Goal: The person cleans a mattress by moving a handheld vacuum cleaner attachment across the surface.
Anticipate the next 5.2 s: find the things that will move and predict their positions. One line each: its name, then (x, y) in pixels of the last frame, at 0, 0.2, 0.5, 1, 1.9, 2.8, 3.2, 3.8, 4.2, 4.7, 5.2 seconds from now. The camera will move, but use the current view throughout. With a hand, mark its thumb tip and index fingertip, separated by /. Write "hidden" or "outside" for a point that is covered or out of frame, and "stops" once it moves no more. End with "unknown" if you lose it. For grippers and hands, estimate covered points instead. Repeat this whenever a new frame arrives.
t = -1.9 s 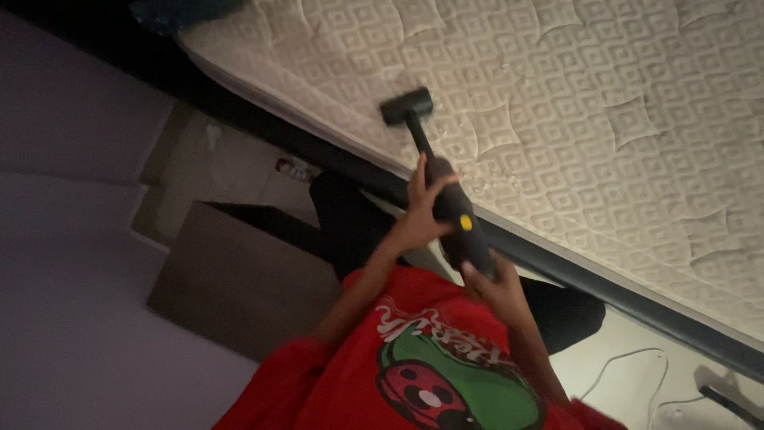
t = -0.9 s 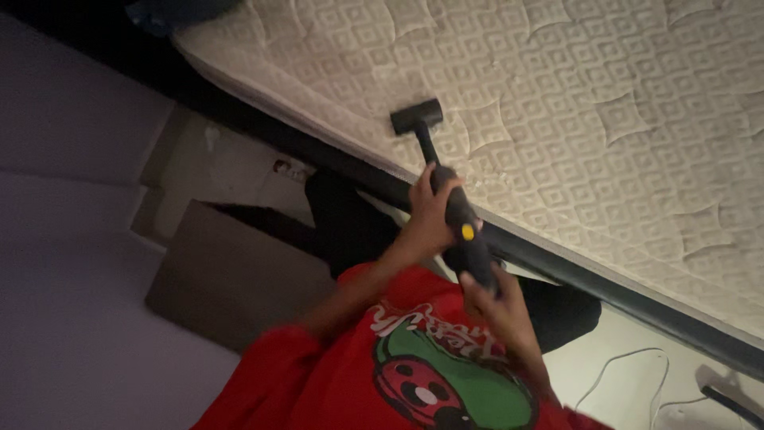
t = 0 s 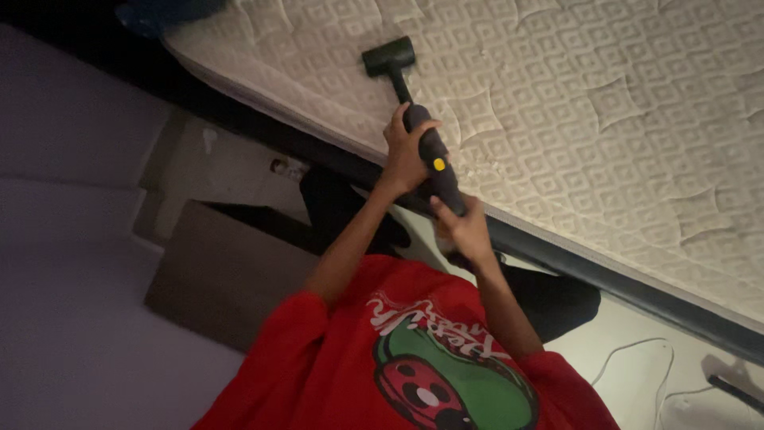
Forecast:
black handheld vacuum cleaner: (427, 145) (451, 196) (464, 196) (505, 236) (511, 209) (514, 212) (504, 218) (504, 227) (509, 204) (514, 165) (489, 227)
left hand: (447, 157)/(437, 123) (471, 215)/(463, 179) (488, 213)/(475, 177) (519, 264)/(518, 225) (530, 233)/(527, 193) (533, 239)/(530, 195) (526, 242)/(522, 202) (528, 257)/(528, 212) (531, 233)/(530, 188) (531, 189)/(528, 148) (512, 253)/(510, 206)
right hand: (434, 199)/(440, 212) (462, 266)/(468, 278) (472, 258)/(476, 272) (516, 302)/(515, 323) (508, 272)/(508, 292) (501, 279)/(500, 291) (492, 284)/(501, 286) (490, 298)/(489, 309) (492, 273)/(493, 288) (506, 226)/(504, 249) (475, 298)/(478, 318)

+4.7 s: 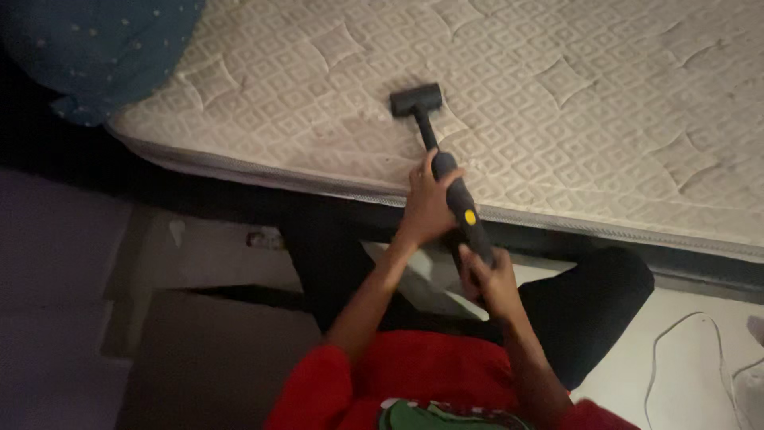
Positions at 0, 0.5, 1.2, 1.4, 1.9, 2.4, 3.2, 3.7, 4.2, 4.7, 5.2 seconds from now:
black handheld vacuum cleaner: (454, 191) (449, 256) (443, 261) (420, 195) (450, 288) (415, 231) (406, 258) (405, 223) (457, 240) (479, 292) (470, 182)
left hand: (477, 209)/(463, 171) (476, 277)/(461, 232) (470, 282)/(454, 240) (444, 208)/(425, 170) (473, 308)/(451, 261) (443, 246)/(419, 203) (431, 282)/(410, 237) (435, 238)/(409, 199) (482, 256)/(462, 214) (502, 314)/(489, 261) (481, 200)/(479, 159)
right hand: (463, 252)/(469, 274) (456, 331)/(466, 352) (454, 336)/(465, 357) (432, 256)/(441, 276) (476, 366)/(480, 381) (439, 297)/(449, 311) (431, 330)/(442, 344) (436, 282)/(448, 302) (476, 304)/(480, 323) (491, 370)/(493, 395) (482, 236)/(484, 263)

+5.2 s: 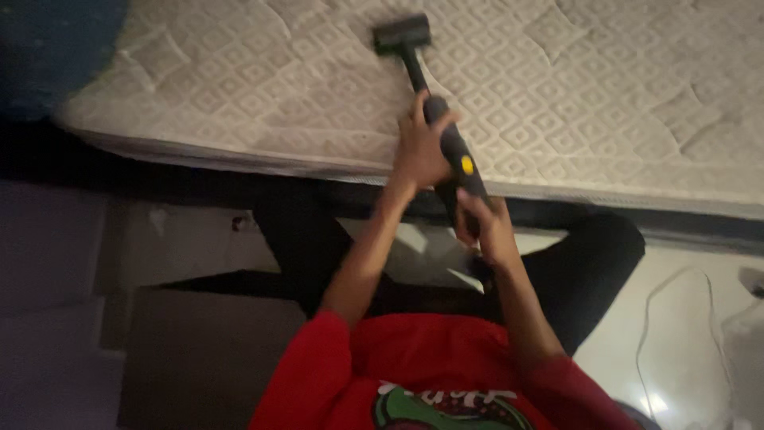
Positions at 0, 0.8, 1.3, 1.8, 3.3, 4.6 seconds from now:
black handheld vacuum cleaner: (449, 141) (440, 126) (459, 177) (457, 237) (455, 244) (447, 257)
left hand: (462, 161)/(459, 117) (453, 143)/(450, 101) (485, 195)/(470, 153) (480, 258)/(470, 213) (483, 269)/(464, 221) (469, 280)/(453, 232)
right hand: (464, 197)/(466, 225) (449, 183)/(455, 213) (467, 241)/(470, 263) (459, 308)/(460, 315) (476, 318)/(482, 347) (472, 324)/(481, 352)

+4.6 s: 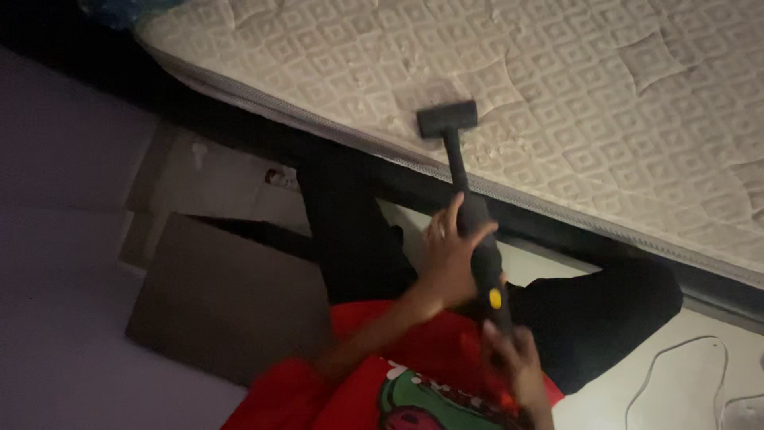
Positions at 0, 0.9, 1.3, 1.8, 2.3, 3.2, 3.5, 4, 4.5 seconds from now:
black handheld vacuum cleaner: (481, 251) (474, 244) (446, 182) (422, 171) (451, 259) (468, 210) (471, 247) (483, 187) (494, 197)
left hand: (498, 279)/(494, 228) (493, 272)/(487, 220) (470, 203)/(457, 156) (451, 190)/(430, 145) (477, 276)/(462, 229) (492, 222)/(482, 206) (499, 268)/(494, 250) (508, 217)/(510, 198) (521, 224)/(520, 203)
right hand: (490, 323)/(492, 352) (490, 320)/(494, 331) (456, 249)/(463, 277) (434, 230)/(442, 249) (464, 334)/(472, 348) (496, 270)/(482, 296) (472, 411)/(478, 370) (462, 281)/(484, 257) (457, 291)/(470, 282)

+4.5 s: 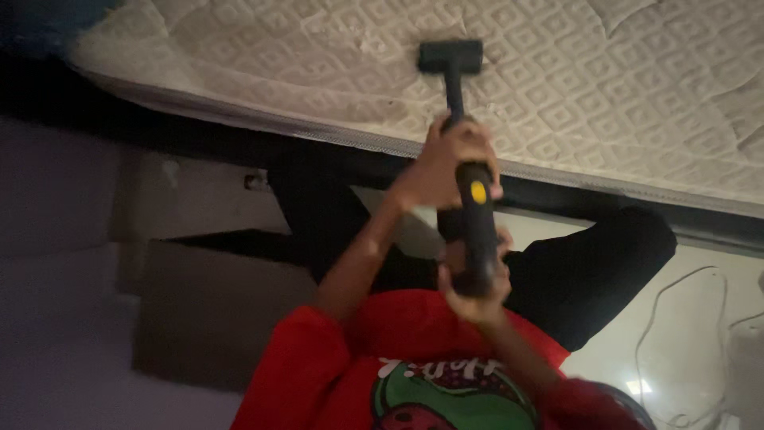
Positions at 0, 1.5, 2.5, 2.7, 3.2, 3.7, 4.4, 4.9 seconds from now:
black handheld vacuum cleaner: (468, 174) (507, 119) (521, 238) (531, 170) (503, 249) (527, 194) (534, 182) (524, 151)
left hand: (498, 197)/(493, 176) (533, 141)/(530, 129) (552, 259)/(545, 240) (556, 195)/(552, 178) (542, 268)/(541, 249) (552, 218)/(551, 204) (562, 204)/(560, 191) (498, 246)/(502, 215)
right hand: (444, 274)/(456, 263) (474, 219)/(481, 223) (480, 337)/(493, 315) (487, 264)/(493, 258) (514, 321)/(499, 307) (497, 290)/(513, 257) (488, 277)/(504, 265) (467, 253)/(476, 239)

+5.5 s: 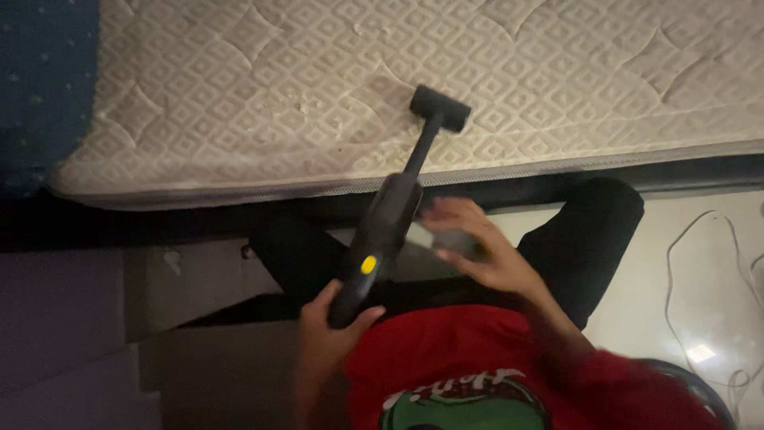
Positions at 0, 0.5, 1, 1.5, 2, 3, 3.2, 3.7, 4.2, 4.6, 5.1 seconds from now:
black handheld vacuum cleaner: (387, 223) (416, 210) (448, 198) (405, 217) (411, 250) (446, 240) (491, 211) (453, 245) (544, 161) (555, 137) (457, 191)
left hand: (379, 308)/(362, 309) (398, 267)/(385, 270) (425, 252)/(419, 268) (375, 275)/(369, 285) (377, 315)/(373, 331) (426, 302)/(409, 321) (481, 270)/(453, 286) (435, 308)/(416, 332) (533, 218)/(507, 238) (546, 182)/(521, 192) (449, 230)/(429, 241)
right hand: (436, 260)/(424, 227) (403, 190)/(411, 187) (438, 178)/(442, 173) (397, 198)/(401, 193) (399, 232)/(408, 230) (440, 216)/(441, 212) (488, 181)/(487, 181) (445, 221)/(446, 220) (538, 137)/(533, 142) (553, 112)/(555, 102) (450, 172)/(485, 154)

